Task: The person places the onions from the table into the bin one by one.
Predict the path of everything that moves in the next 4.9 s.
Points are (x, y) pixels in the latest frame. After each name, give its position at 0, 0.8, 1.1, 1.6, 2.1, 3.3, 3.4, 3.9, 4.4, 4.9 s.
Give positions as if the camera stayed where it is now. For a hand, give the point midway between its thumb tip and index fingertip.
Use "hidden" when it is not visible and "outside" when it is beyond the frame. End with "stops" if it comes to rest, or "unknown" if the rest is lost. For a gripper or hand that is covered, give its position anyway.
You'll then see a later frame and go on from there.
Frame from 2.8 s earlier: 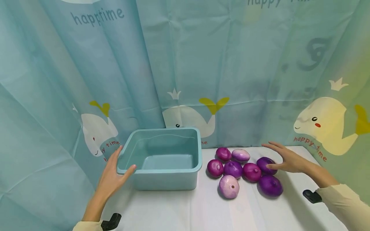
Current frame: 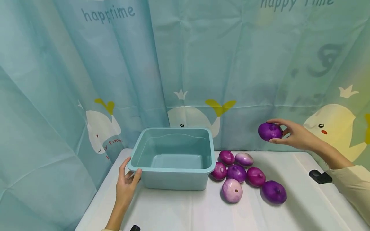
dark purple onion: (270, 132) (235, 123) (207, 126) (182, 134) (174, 142) (186, 161) stops
right hand: (270, 133) (235, 125) (207, 127) (181, 136) (173, 143) (201, 136) (213, 139) (258, 165) (268, 179) (272, 189)

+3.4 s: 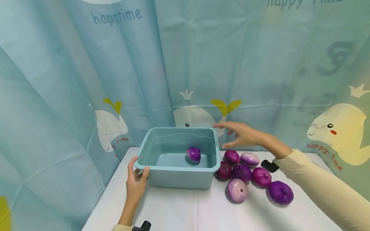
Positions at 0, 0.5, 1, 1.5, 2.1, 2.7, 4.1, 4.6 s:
large purple onion with pale underside: (280, 192) (280, 192) (280, 192) (281, 189) (281, 188) (283, 183) (264, 130) (233, 128)
right hand: (218, 138) (263, 164) (273, 179) (278, 189) (282, 190) (282, 183) (263, 128) (230, 126)

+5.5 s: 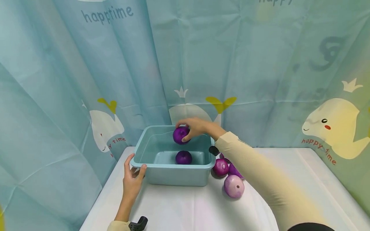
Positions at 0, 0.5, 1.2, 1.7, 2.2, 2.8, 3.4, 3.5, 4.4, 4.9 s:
large purple onion with pale underside: (182, 135) (178, 142) (161, 158) stops
right hand: (179, 136) (175, 142) (174, 140) (188, 138) (220, 140) (246, 153) (257, 167) (258, 170) stops

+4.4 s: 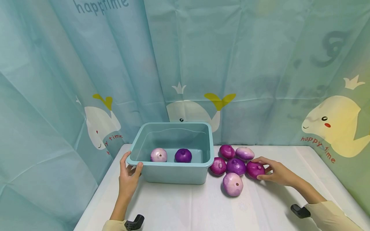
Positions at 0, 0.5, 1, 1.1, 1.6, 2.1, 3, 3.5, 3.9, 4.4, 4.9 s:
magenta onion: (255, 169) (255, 170) (263, 163) (263, 159) (261, 128) (258, 120) (209, 121) (183, 128) (178, 131) (177, 134) (171, 153)
right hand: (255, 171) (255, 171) (261, 165) (261, 161) (259, 130) (258, 121) (207, 122) (180, 129) (175, 132) (174, 132) (178, 129)

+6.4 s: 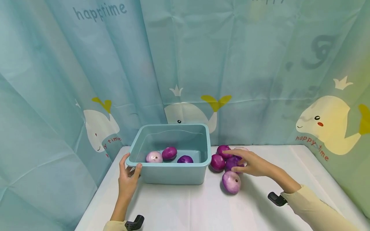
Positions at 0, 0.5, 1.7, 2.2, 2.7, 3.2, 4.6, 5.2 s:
pale pink onion: (231, 182) (230, 182) (230, 173) (235, 147) (238, 117) (240, 113) (195, 122) (181, 135)
right hand: (227, 163) (229, 181) (228, 175) (233, 148) (238, 118) (239, 113) (192, 122) (178, 136)

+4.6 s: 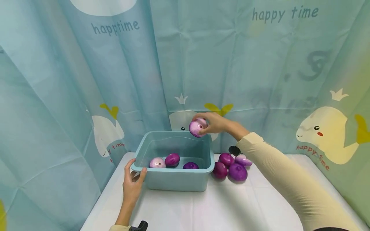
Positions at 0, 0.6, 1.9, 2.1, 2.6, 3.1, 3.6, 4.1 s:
pale pink onion: (198, 128) (185, 141) (186, 161) stops
right hand: (196, 128) (182, 141) (190, 133) (199, 133) (219, 135) (231, 143) (240, 150) (242, 156)

